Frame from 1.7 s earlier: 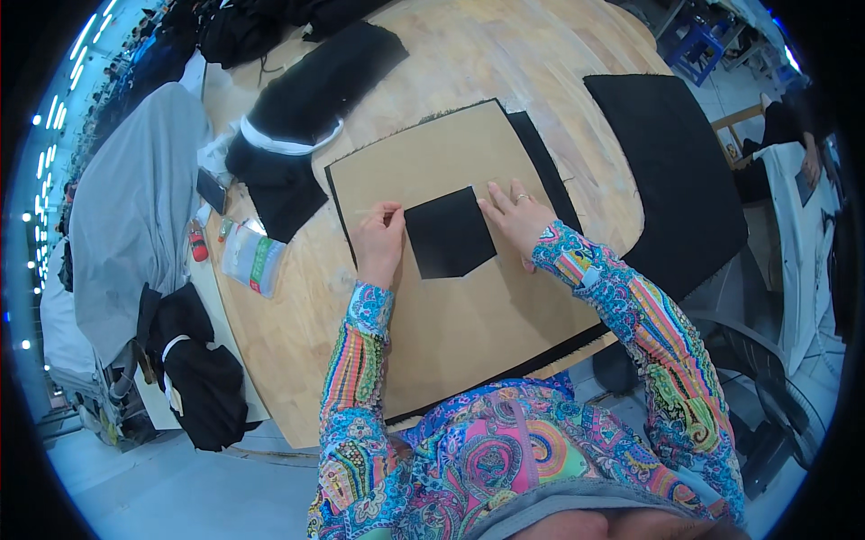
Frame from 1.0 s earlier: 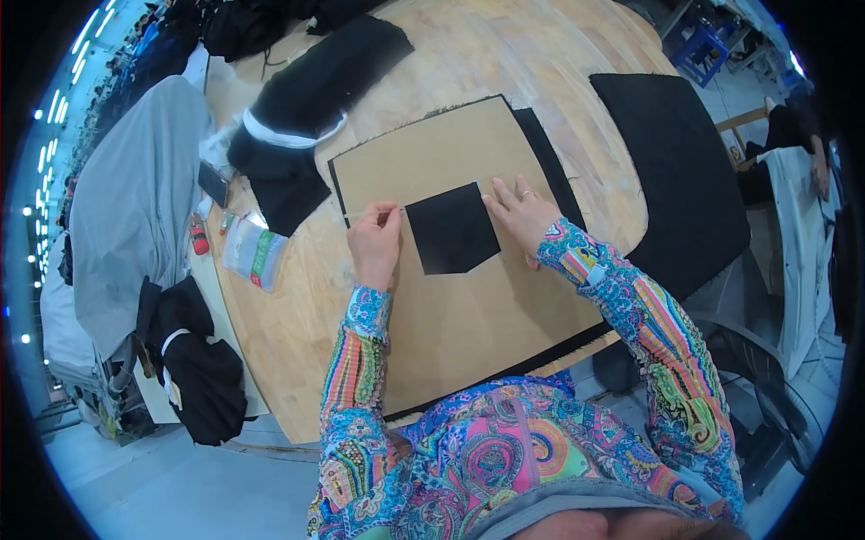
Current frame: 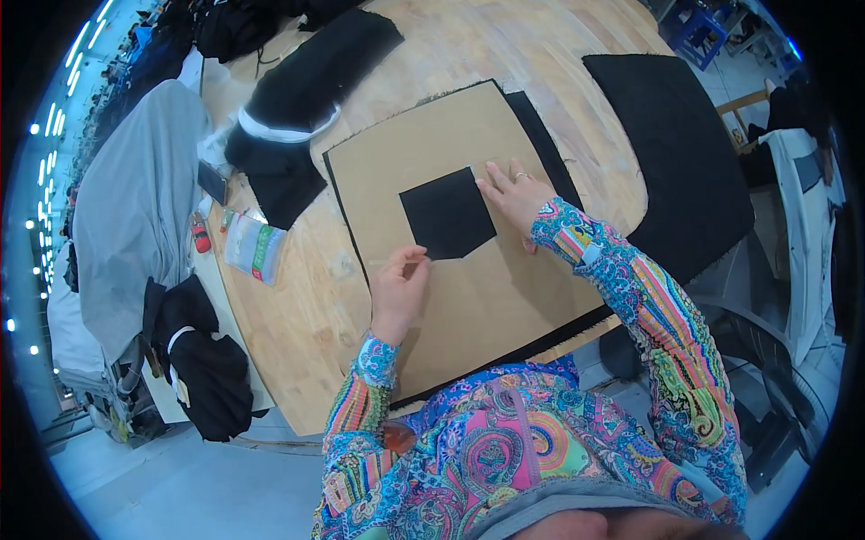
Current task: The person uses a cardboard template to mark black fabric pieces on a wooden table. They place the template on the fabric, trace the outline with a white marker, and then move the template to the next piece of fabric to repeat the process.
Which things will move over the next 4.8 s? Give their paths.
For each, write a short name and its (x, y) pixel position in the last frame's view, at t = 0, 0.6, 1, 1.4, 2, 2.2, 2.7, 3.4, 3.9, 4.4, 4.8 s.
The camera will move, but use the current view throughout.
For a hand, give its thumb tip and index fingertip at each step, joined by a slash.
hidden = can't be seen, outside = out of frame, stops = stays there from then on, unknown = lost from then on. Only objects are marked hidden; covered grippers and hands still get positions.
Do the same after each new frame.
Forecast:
thin white marker: (404, 261) (433, 264) (395, 267) (444, 261) (472, 247) (450, 262) (445, 260) (450, 178) stops
left hand: (425, 260)/(424, 257) (453, 261)/(451, 260) (414, 263)/(412, 260) (459, 257)/(458, 254) (483, 247)/(482, 243) (465, 257)/(464, 256) (453, 254)/(453, 252) (462, 174)/(459, 171) (490, 241)/(491, 236) (458, 178)/(454, 177) (459, 172)/(454, 170)

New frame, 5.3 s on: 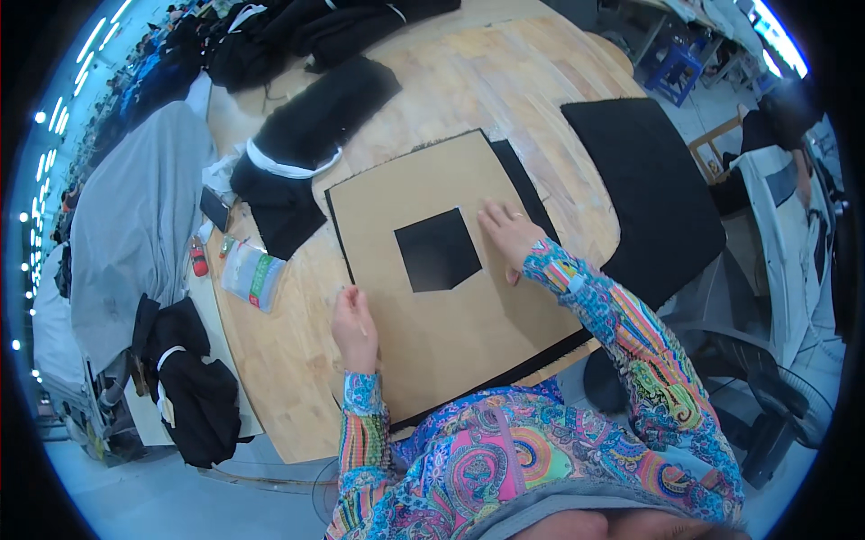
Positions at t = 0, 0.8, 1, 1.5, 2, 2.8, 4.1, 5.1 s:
brown cardboard template with pocket cutout: (454, 297) (266, 335) (264, 346) (281, 347) stops
thin white marker: (359, 319) (199, 413) (206, 397) (440, 366) (414, 387) (420, 154) (628, 303) (356, 399)
black fabric panel: (443, 266) (443, 266) (443, 266) (452, 277) (447, 268) (547, 201) (663, 204) (658, 199)
left hand: (363, 290)/(355, 287) (200, 381)/(198, 385) (201, 381)/(195, 383) (447, 393)/(443, 388) (430, 381)/(426, 381) (438, 137)/(422, 139) (621, 334)/(620, 325) (357, 383)/(352, 389)
right hand: (518, 279)/(488, 211) (544, 298)/(554, 266) (544, 298)/(554, 266) (544, 330)/(551, 303) (535, 340)/(527, 326) (667, 59)/(661, 49) (725, 229)/(723, 215) (457, 339)/(460, 293)

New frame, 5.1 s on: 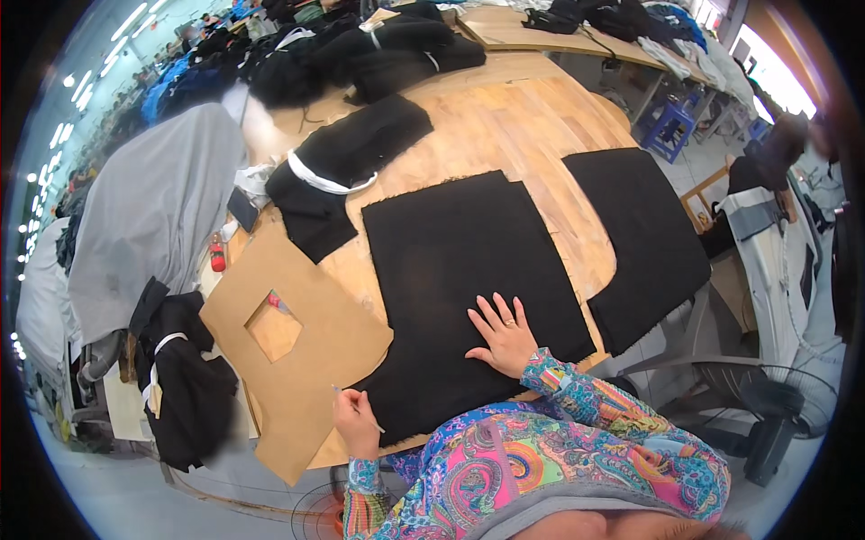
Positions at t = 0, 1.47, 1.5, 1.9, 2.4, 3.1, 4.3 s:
brown cardboard template with pocket cutout: (297, 351) (302, 353) (304, 352) (287, 343) (315, 207) (464, 325) (464, 321)
thin white marker: (361, 410) hidden hidden hidden hidden (373, 294) (480, 208)
left hand: (364, 395)/(358, 400) (255, 351)/(235, 360) (255, 352)/(235, 360) (201, 346)/(194, 350) (158, 305)/(149, 297) (374, 276)/(368, 271) (486, 198)/(488, 185)
right hand: (467, 355)/(473, 312) (469, 360)/(473, 317) (469, 360)/(474, 318) (467, 361)/(471, 321) (506, 314)/(519, 253) (542, 313)/(542, 283) (542, 308)/(541, 281)

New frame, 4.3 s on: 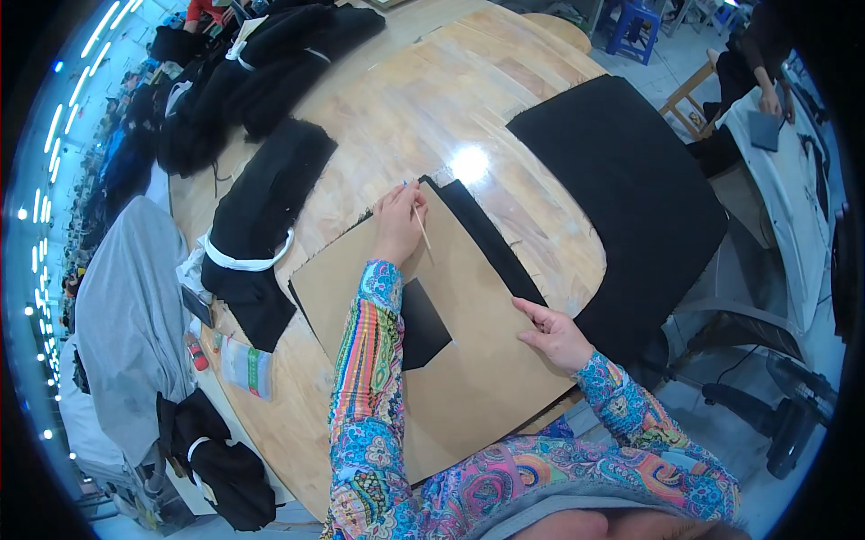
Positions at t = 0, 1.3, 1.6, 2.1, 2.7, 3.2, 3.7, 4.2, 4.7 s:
thin white marker: (420, 224) (405, 231) (407, 229) (409, 228) (416, 227) (428, 223) (415, 249) (401, 278) (402, 282)
left hand: (424, 208)/(422, 191) (409, 202)/(406, 199) (410, 203)/(407, 198) (411, 204)/(408, 197) (417, 204)/(413, 199) (424, 200)/(422, 195) (390, 245)/(394, 240) (412, 275)/(410, 271) (411, 277)/(408, 275)
right hand: (518, 338)/(513, 299) (554, 377)/(569, 358) (557, 376)/(571, 357) (559, 372)/(570, 355) (569, 372)/(566, 354) (470, 292)/(445, 263) (463, 283)/(436, 258) (458, 285)/(431, 259) (456, 284)/(430, 259)

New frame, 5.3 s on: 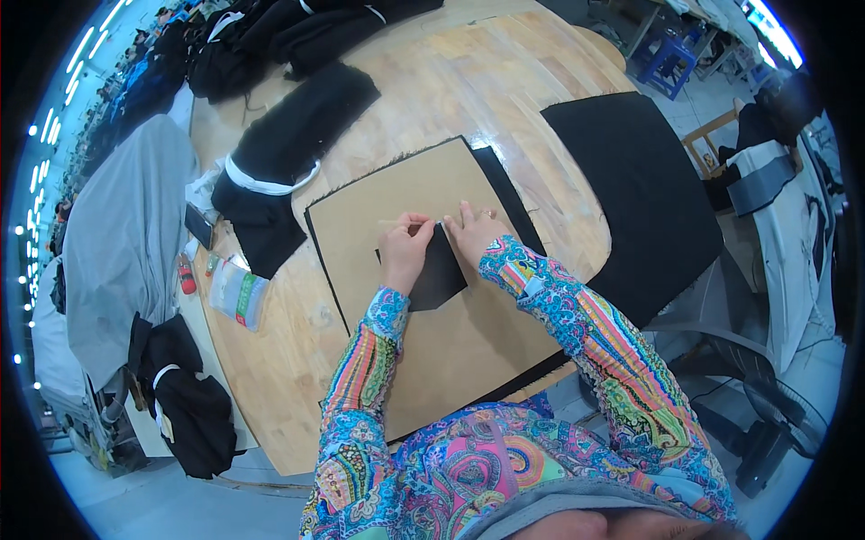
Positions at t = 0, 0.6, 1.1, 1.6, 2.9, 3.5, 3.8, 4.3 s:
thin white marker: (403, 223) (392, 231) (345, 259) (352, 255) (355, 256) (353, 260) (359, 264) (381, 318)
left hand: (428, 222)/(424, 223) (418, 225)/(414, 225) (369, 249)/(366, 249) (372, 249)/(368, 249) (374, 250)/(371, 249) (369, 253)/(367, 252) (376, 261)/(373, 260) (392, 312)/(390, 310)

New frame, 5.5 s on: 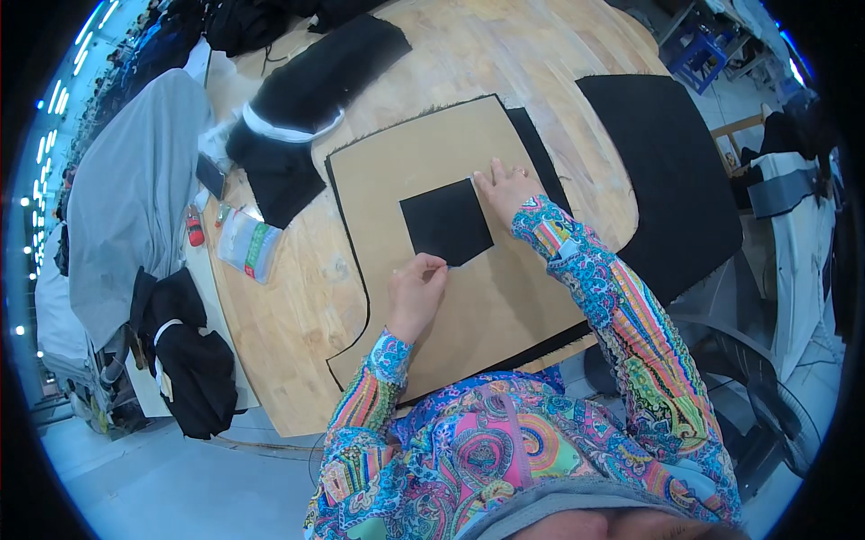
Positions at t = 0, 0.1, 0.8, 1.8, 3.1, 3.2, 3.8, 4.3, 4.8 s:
thin white marker: (426, 270) (412, 268) (417, 268) (452, 266) (416, 261) (429, 226) (451, 189) (458, 189) hidden
left hand: (441, 268)/(440, 268) (430, 267)/(430, 266) (444, 262)/(444, 260) (465, 265)/(463, 260) (442, 248)/(441, 245) (448, 217)/(447, 214) (461, 183)/(457, 182) (467, 183)/(462, 181) (486, 240)/(486, 237)
right hand: (514, 208)/(480, 170) (516, 211)/(480, 170) (516, 216)/(479, 171) (495, 200)/(478, 173) (498, 201)/(479, 172) (497, 200)/(477, 172) (491, 202)/(473, 174) stops

